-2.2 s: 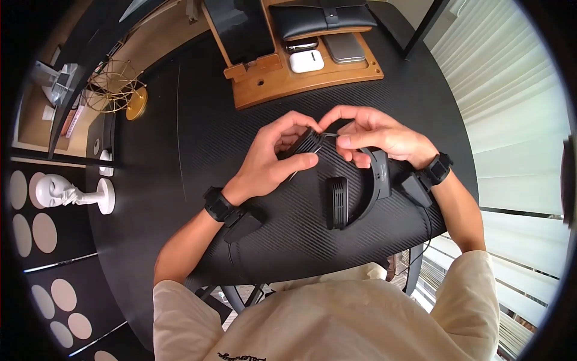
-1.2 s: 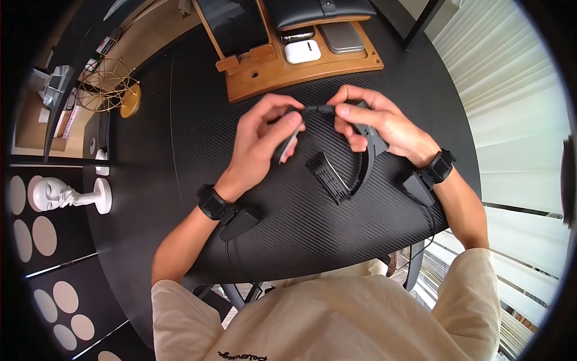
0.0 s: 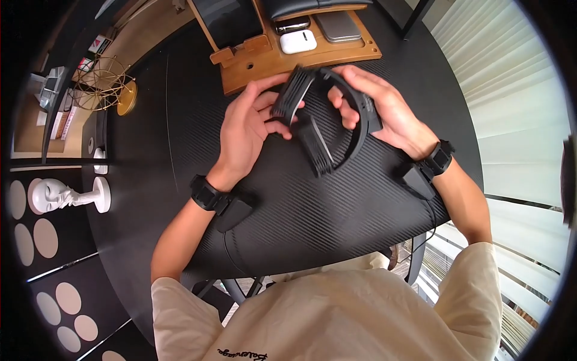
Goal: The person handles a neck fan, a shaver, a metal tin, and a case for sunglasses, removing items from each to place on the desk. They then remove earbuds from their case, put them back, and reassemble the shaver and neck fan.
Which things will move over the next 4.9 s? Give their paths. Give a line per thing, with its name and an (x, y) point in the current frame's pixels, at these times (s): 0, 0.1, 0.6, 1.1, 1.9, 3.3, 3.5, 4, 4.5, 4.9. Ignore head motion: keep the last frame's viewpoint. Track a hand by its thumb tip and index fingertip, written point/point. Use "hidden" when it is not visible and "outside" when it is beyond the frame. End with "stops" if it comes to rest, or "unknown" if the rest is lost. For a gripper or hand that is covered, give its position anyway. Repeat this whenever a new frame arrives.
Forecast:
black foldable neck fan: (328, 117) (329, 98) (325, 97) (335, 109) (318, 112) (319, 120) (320, 120) (323, 118) (320, 119) (324, 121)
left hand: (261, 84)/(291, 82) (258, 84)/(290, 83) (316, 138)/(297, 81) (313, 148)/(304, 129) (317, 176)/(301, 143) (317, 177)/(300, 145) (317, 176)/(299, 143) (317, 180)/(301, 148) (315, 178)/(297, 143) (317, 183)/(299, 148)
right hand: (348, 73)/(333, 87) (358, 64)/(335, 77) (356, 63)/(334, 70) (357, 67)/(337, 66) (341, 113)/(319, 71) (333, 98)/(318, 83) (335, 92)/(322, 78) (342, 89)/(326, 76) (338, 89)/(322, 80) (339, 90)/(324, 82)

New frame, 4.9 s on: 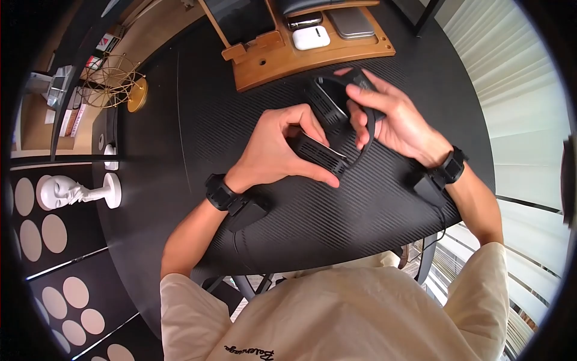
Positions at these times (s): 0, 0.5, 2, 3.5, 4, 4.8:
black foldable neck fan: (339, 118) (341, 110) (327, 115) (330, 128) (328, 125) (330, 130)
left hand: (331, 180)/(313, 145) (336, 156)/(309, 103) (324, 133)/(309, 85) (316, 123)/(303, 108) (299, 111)/(294, 102) (314, 120)/(311, 102)
right hand: (354, 86)/(338, 78) (358, 81)/(336, 70) (355, 87)/(334, 93) (349, 103)/(333, 107) (355, 123)/(337, 106) (347, 120)/(338, 109)

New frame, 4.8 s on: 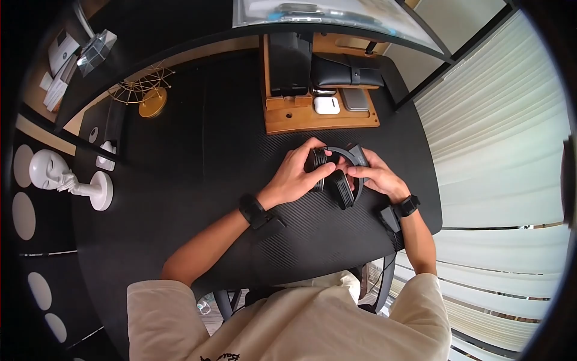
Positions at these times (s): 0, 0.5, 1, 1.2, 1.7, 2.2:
black foldable neck fan: (338, 173) (344, 180) (360, 166) (403, 131) (409, 81) (389, 55)
left hand: (333, 166)/(327, 154) (332, 166)/(331, 157) (312, 139)/(325, 147) (317, 142)/(327, 154) (323, 150)/(328, 163) (325, 157)/(328, 166)
right hand: (349, 168)/(342, 160) (359, 166)/(342, 160) (384, 150)/(364, 143) (427, 125)/(412, 114) (415, 74)/(422, 75) (380, 40)/(389, 32)

